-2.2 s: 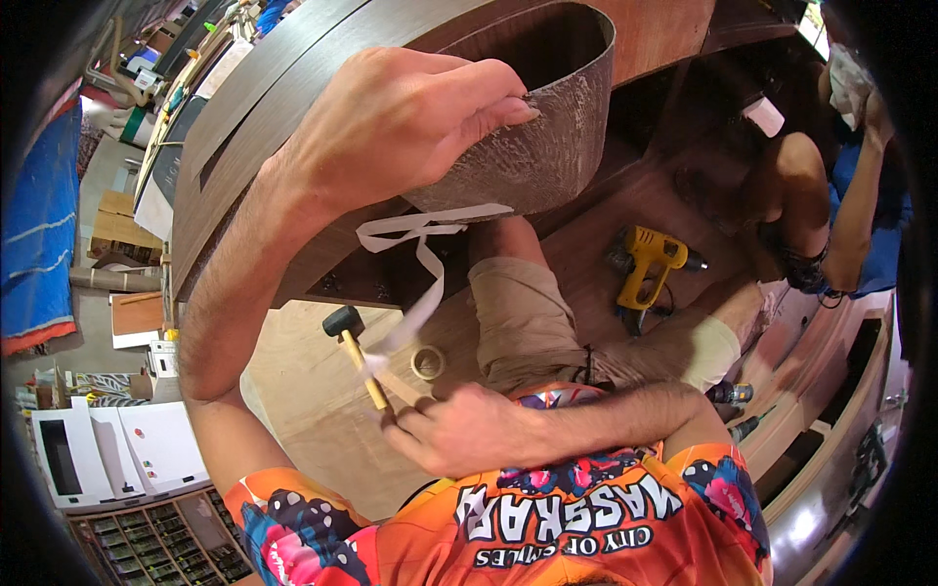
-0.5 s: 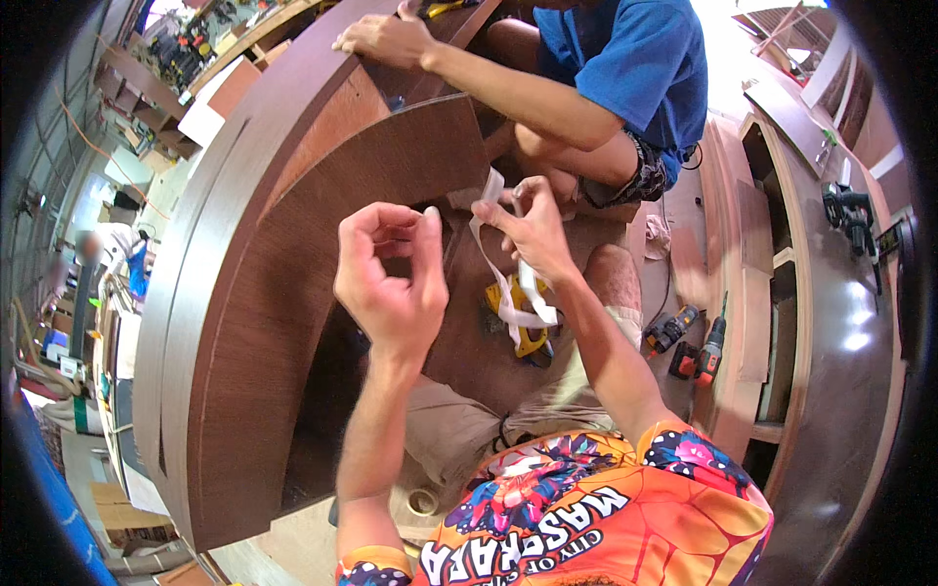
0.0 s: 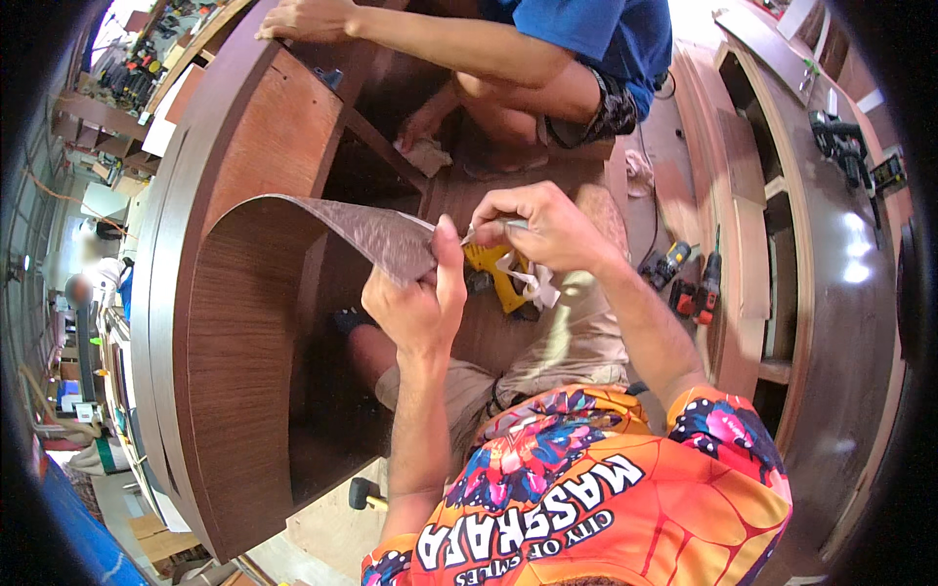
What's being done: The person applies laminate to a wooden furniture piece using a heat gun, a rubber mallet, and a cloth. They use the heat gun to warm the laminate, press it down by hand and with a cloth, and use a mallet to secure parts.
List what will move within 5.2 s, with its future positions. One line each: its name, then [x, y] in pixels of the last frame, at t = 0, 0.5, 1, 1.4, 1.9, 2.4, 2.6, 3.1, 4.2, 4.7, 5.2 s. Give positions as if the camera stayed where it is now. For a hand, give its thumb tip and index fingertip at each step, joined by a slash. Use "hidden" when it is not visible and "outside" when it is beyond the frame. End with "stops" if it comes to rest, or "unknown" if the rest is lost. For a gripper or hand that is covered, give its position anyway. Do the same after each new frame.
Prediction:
dark wood-grain laminate sheet: [256, 271] [247, 281] [248, 286] [243, 283] [247, 288] [246, 285] [249, 279] [245, 282] [255, 266] [239, 263] [271, 220]
white tape backing strip: [523, 274] [508, 201] [630, 94] [550, 84] [633, 200] hidden hidden hidden hidden hidden hidden
left hand: [448, 228]/[430, 233] [429, 288]/[426, 290] [449, 293]/[441, 311] [448, 288]/[439, 307] [438, 285]/[434, 304] [458, 276]/[448, 297] [459, 272]/[445, 299] [457, 276]/[449, 294] [469, 273]/[447, 306] [449, 227]/[387, 218] [324, 262]/[240, 230]
right hand: [475, 235]/[479, 229] [495, 129]/[501, 132] [532, 60]/[530, 53] [559, 104]/[558, 67] [682, 177]/[691, 183] [651, 365]/[653, 348] [648, 359]/[651, 346] [641, 344]/[643, 338] [649, 363]/[651, 363] [419, 218]/[410, 200] [346, 174]/[351, 172]

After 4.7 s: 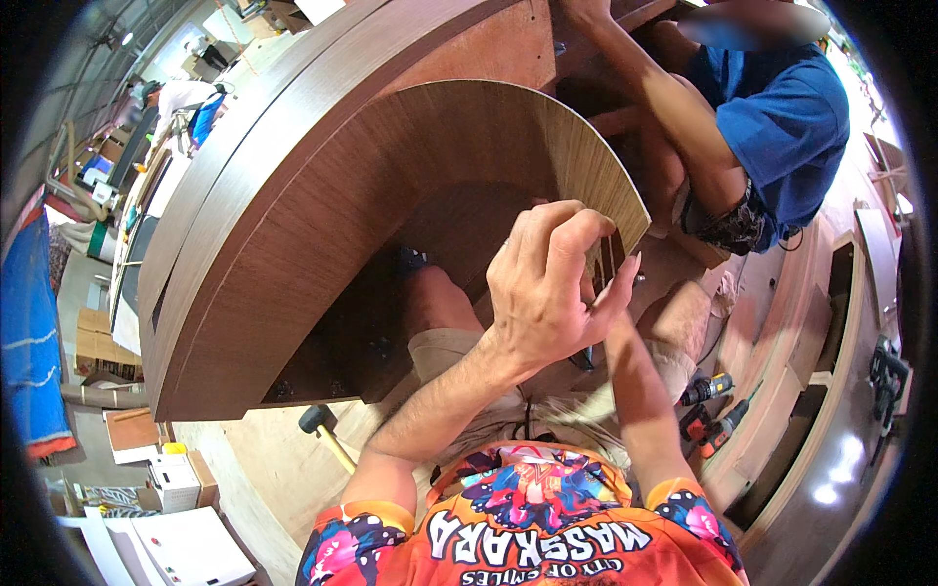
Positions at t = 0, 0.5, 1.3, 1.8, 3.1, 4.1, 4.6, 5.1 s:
dark wood-grain laminate sheet: [403, 154] [436, 134] [411, 147] [413, 147] [423, 133] [428, 129] stops
left hand: [626, 259]/[599, 220] [467, 207]/[414, 122] [409, 174]/[415, 120] [410, 174]/[417, 124] [427, 190]/[444, 121] [432, 184]/[448, 99] [439, 175]/[459, 86] [441, 170]/[472, 89]
right hand: [558, 222]/[555, 200] [533, 143]/[527, 142] [533, 131]/[540, 128] [539, 143]/[545, 133] [529, 120]/[531, 122] [517, 114]/[528, 106] [519, 111]/[525, 105] [519, 107]/[530, 94]

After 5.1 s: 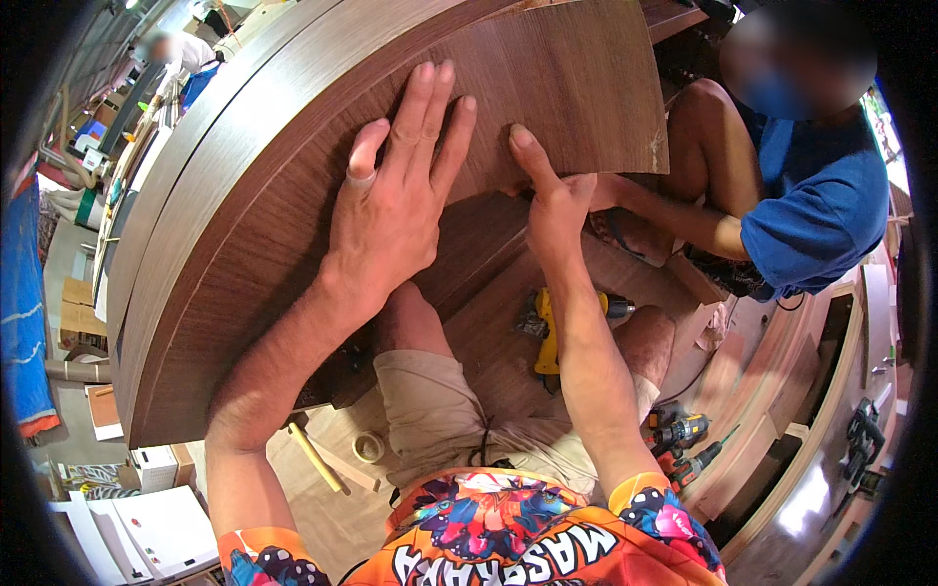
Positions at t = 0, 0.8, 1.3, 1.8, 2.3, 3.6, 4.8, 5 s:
dark wood-grain laminate sheet: [403, 146] [408, 139] [403, 139] [397, 133] [390, 120] [385, 130] [372, 143] [369, 143]
left hand: [418, 198]/[463, 105] [433, 171]/[480, 98] [437, 188]/[488, 82] [441, 183]/[489, 66] [475, 166]/[525, 52] [484, 132]/[540, 31] [519, 120]/[557, 14] [520, 110]/[556, 13]
right hand: [521, 132]/[538, 112] [549, 117]/[553, 108] [556, 92]/[557, 77] [539, 85]/[550, 70] [535, 82]/[549, 70] [565, 77]/[560, 83] [559, 70]/[545, 84] [554, 71]/[539, 84]

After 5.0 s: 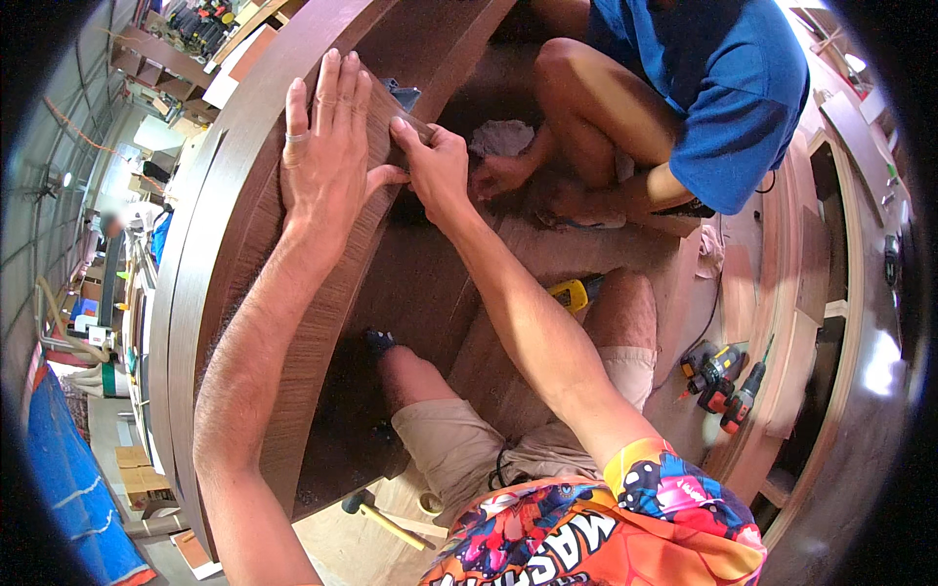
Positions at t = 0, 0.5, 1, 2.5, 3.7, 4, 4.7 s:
dark wood-grain laminate sheet: [286, 271] [294, 274] [279, 304] [288, 289] [328, 238] [328, 244] [335, 238]
left hand: [389, 177]/[363, 79] [391, 177]/[386, 94] [399, 192]/[375, 107] [367, 274]/[324, 174] [386, 173]/[392, 96] [382, 174]/[399, 110] [393, 139]/[403, 114]
right hand: [400, 123]/[401, 138] [402, 120]/[401, 141] [401, 122]/[405, 142] [393, 168]/[395, 173] [396, 162]/[406, 132] [399, 154]/[401, 133] [405, 128]/[396, 137]

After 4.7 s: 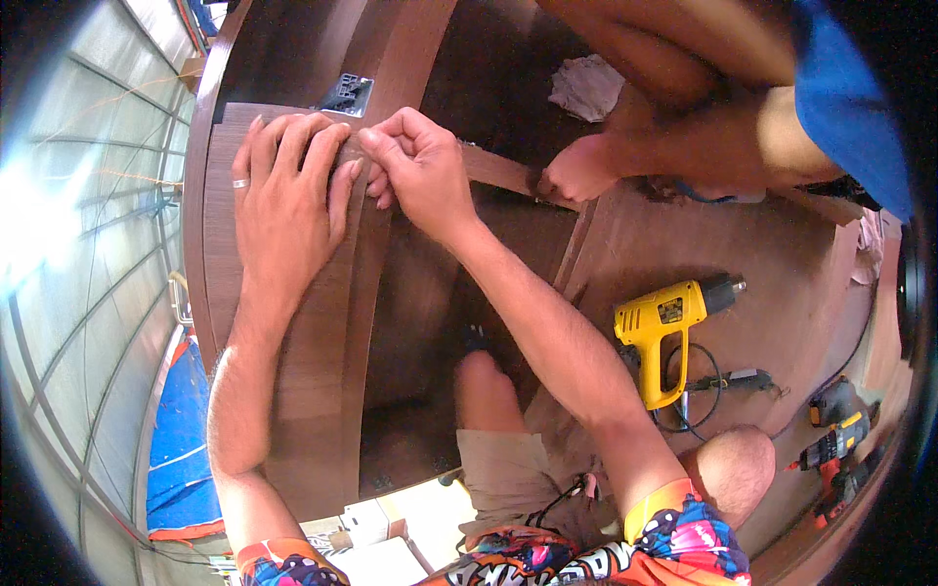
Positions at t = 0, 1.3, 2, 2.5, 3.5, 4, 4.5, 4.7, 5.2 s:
dark wood-grain laminate sheet: [300, 308] [288, 341] [295, 326] [294, 335] [283, 351] [274, 424] stops
yellow heat gun: [664, 322] [664, 322] [664, 322] [664, 322] [664, 322] [688, 291] [574, 506] outside outside
left hand: [346, 163]/[342, 128] [332, 182]/[310, 121] [357, 208]/[322, 124] [358, 208]/[343, 134] [335, 282]/[263, 225] [358, 381]/[292, 363] [438, 340]/[403, 301] [437, 380]/[401, 347] [373, 383]/[385, 349]
right hand: [372, 134]/[371, 145] [334, 309]/[353, 317] [364, 145]/[361, 133] [375, 125]/[368, 128] [568, 285]/[595, 269] [666, 326]/[690, 308] [576, 585]/[593, 531] outside outside

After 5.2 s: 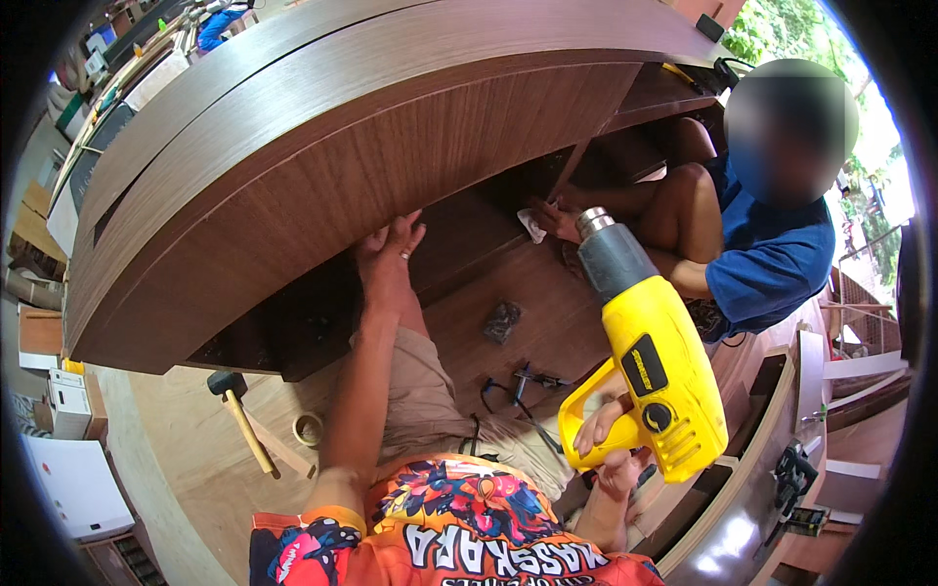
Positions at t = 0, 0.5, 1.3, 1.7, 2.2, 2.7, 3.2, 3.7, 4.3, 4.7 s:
yellow heat gun: [652, 359] [664, 393] [650, 366] [613, 277] [681, 209] [712, 184] [584, 269] [686, 187] [678, 206] [643, 237]
left hand: [402, 218]/[395, 200] [480, 146]/[421, 178] [473, 173]/[410, 177] [422, 197]/[412, 187] [424, 199]/[400, 188] [420, 200]/[410, 200] [419, 202]/[406, 196] [426, 197]/[412, 193] [420, 199]/[407, 187] [414, 200]/[406, 186]
right hand: [602, 443]/[607, 421] [612, 440]/[631, 403] [604, 413]/[623, 384] [599, 348]/[618, 311] [649, 266]/[657, 257] [690, 221]/[694, 210] [586, 341]/[594, 316] [658, 233]/[668, 218] [659, 237]/[664, 231] [623, 270]/[628, 264]

